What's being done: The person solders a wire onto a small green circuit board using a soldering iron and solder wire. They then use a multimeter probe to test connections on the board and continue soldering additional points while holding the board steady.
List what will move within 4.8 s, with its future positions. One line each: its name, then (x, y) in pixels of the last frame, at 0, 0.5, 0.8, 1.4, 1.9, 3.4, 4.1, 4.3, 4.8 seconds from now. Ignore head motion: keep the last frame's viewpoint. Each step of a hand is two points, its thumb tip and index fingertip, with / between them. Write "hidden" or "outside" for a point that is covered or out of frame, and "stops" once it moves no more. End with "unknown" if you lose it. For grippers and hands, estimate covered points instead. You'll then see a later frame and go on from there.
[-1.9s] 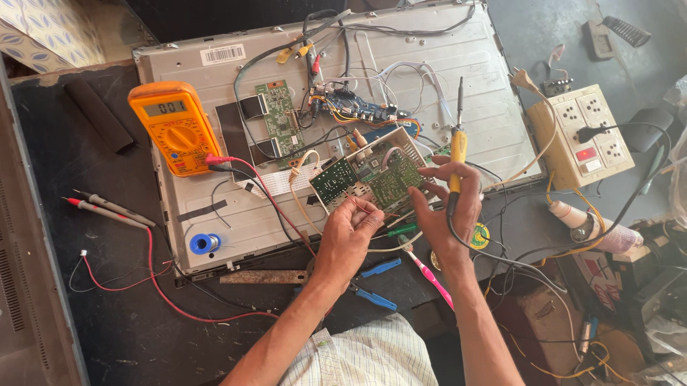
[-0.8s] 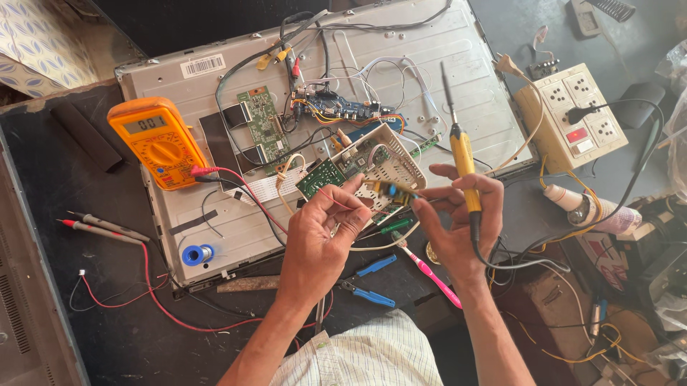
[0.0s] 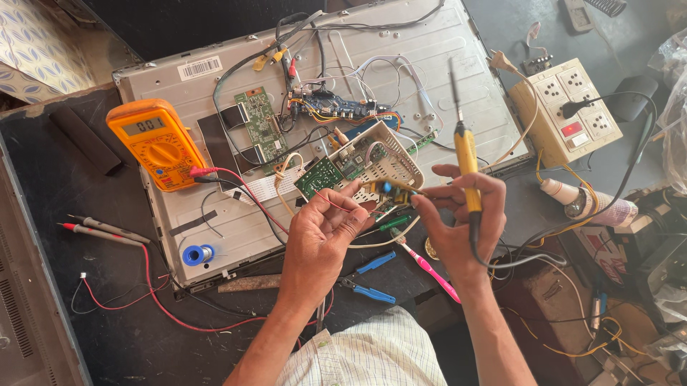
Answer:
small green circuit board: (391, 191) (395, 190) (391, 196) (393, 207) (392, 214) (373, 215) (343, 211) (338, 213) (329, 213)
yellow soldering iron: (465, 148) (493, 164) (489, 170) (496, 163) (491, 163) (452, 147) (531, 217) (534, 259) (493, 298)
short red wire: (346, 212) (347, 212) (343, 215) (346, 218) (352, 223) (342, 227) (307, 231) (302, 234) (293, 236)
left hand: (363, 211)/(359, 211) (364, 214)/(360, 215) (366, 218)/(362, 217) (361, 220)/(357, 220) (367, 227)/(364, 227) (352, 226)/(348, 226) (324, 231)/(320, 229) (320, 230)/(312, 231) (316, 233)/(306, 237)
right hand: (416, 197)/(461, 177) (413, 209)/(461, 213) (410, 214)/(454, 219) (422, 214)/(476, 219) (420, 217)/(471, 219) (405, 209)/(447, 194) (618, 301)/(571, 239) (600, 306)/(573, 278) (560, 330)/(532, 311)

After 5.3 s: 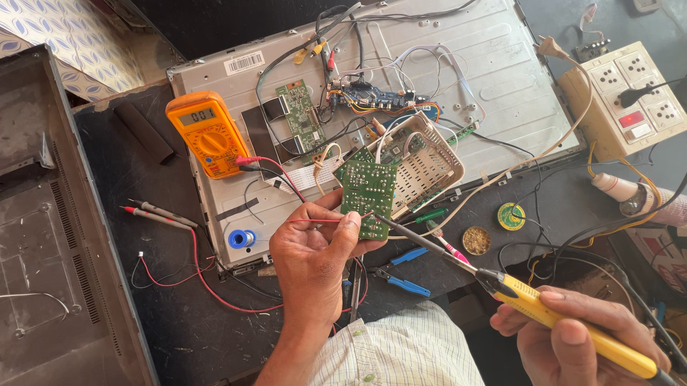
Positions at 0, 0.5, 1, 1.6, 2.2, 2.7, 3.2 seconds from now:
yellow soldering iron: (513, 291) (511, 288) (531, 289) (517, 290) (547, 287) (544, 282) (550, 278)
left hand: (354, 218)/(346, 220) (354, 217)/(348, 221) (355, 217)/(347, 222) (355, 219)/(347, 223) (355, 219)/(349, 223) (360, 219)/(356, 225) (365, 221)/(359, 226)
right hand: (573, 319)/(552, 294) (566, 314)/(544, 289) (598, 322)/(566, 305) (574, 318)/(552, 295) (611, 316)/(581, 307) (608, 313)/(582, 306) (612, 304)/(584, 303)

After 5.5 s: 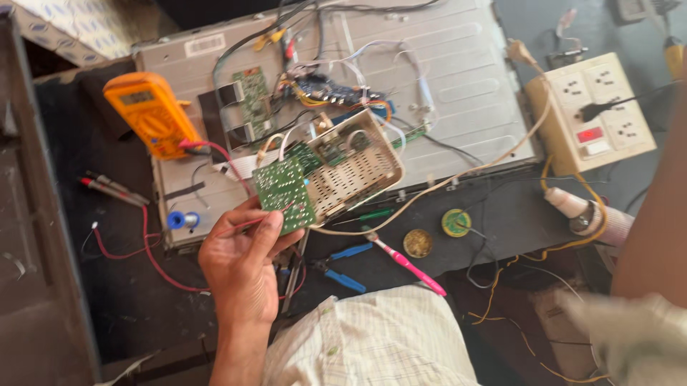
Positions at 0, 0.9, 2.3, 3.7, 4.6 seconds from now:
small green circuit board: (283, 195) hidden (233, 227) (216, 269) (191, 296)
yellow soldering iron: (674, 51) outside hidden hidden hidden
short red wire: (255, 218) hidden (215, 244) (199, 302) (170, 284)
flat rusty metal blade: hidden hidden hidden (307, 271) (275, 306)
right hand: (630, 11)/(623, 10) (417, 248)/(414, 238) (274, 264)/(263, 255) (338, 292)/(341, 275) (303, 335)/(294, 287)

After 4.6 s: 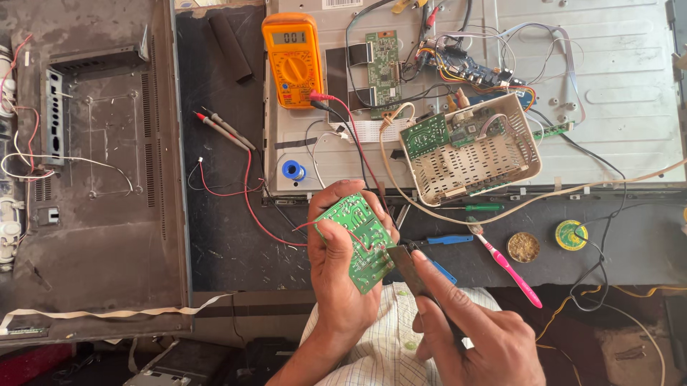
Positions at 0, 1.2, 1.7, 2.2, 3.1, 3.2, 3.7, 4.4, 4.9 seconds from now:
short red wire: (337, 225) (336, 221) (332, 217) (344, 210) (359, 218) stops
flat rusty metal blade: (411, 273) (393, 260) (383, 263) (428, 265) (413, 271) (408, 275) (411, 270) (401, 275) (398, 276)
left hand: (322, 228)/(354, 188) (331, 225)/(355, 190) (318, 220)/(350, 188) (321, 208)/(381, 181) (331, 203)/(399, 197) (332, 203)/(399, 197) (336, 202)/(399, 197) stops
right hand: (423, 310)/(423, 260) (408, 300)/(404, 248) (404, 302)/(398, 247) (439, 277)/(446, 257) (393, 256)/(412, 246) (393, 258)/(411, 248) (387, 261)/(406, 254) stops

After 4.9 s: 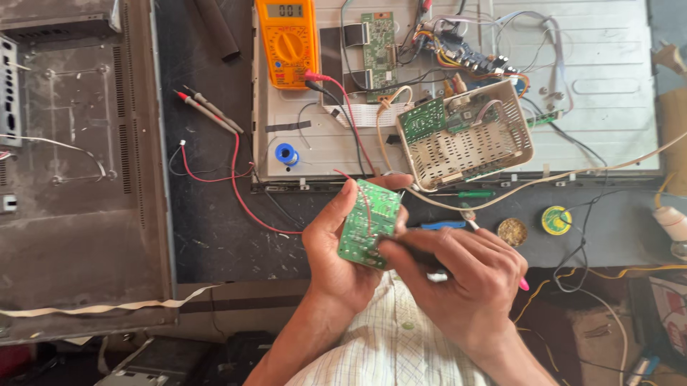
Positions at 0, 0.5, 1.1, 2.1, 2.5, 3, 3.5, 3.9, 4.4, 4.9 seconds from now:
flat rusty metal blade: (420, 254) (462, 220) (454, 232) (446, 248) (497, 274) stops
left hand: (341, 180)/(404, 180) (332, 171)/(405, 179) (335, 170)/(407, 182) (343, 170)/(419, 188) (345, 170)/(420, 185) (345, 173)/(417, 180) (349, 173)/(421, 181) (349, 175)/(408, 191) (348, 174)/(414, 183) (349, 173)/(415, 183)
right hand: (393, 246)/(410, 238) (467, 221)/(467, 222) (447, 236)/(452, 223) (450, 234)/(449, 225) (441, 253)/(471, 215) (366, 296)/(419, 192) (371, 282)/(428, 192) (369, 279)/(441, 187) (364, 285)/(447, 181) (365, 284)/(448, 180)

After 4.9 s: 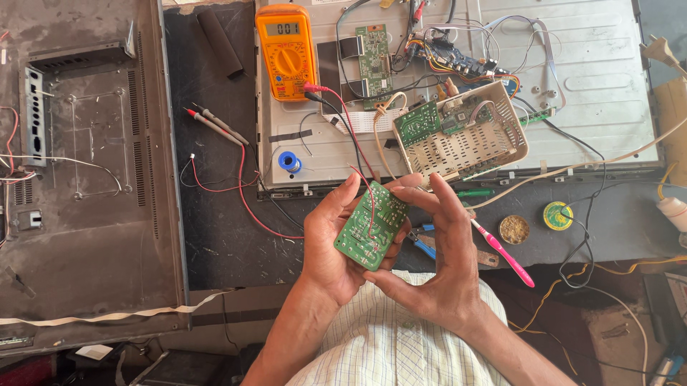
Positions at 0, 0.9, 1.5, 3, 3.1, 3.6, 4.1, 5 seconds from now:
small green circuit board: (371, 225) (403, 165) (425, 160) (429, 157) (427, 156) (427, 161) (427, 162) (422, 168)
short red wire: (372, 196) (400, 141) (431, 131) (433, 128) (432, 128) (431, 131) (432, 131) (432, 139)
short dark wire piece: (299, 130) (299, 130) (307, 115) (354, 136) (359, 135) (403, 168) (391, 167) (425, 180)
left hand: (345, 174)/(409, 181) (308, 157)/(309, 148) (300, 139)/(297, 125) (331, 156)/(329, 143) (339, 162)/(339, 145) (385, 182)/(380, 170) (369, 183)/(367, 173) (389, 197)/(382, 183)
right hand: (366, 279)/(438, 175) (394, 198)/(456, 137) (405, 199)/(490, 142) (408, 198)/(502, 138) (407, 198)/(501, 138) (405, 200)/(502, 140) (406, 203)/(506, 144) (401, 214)/(516, 146)

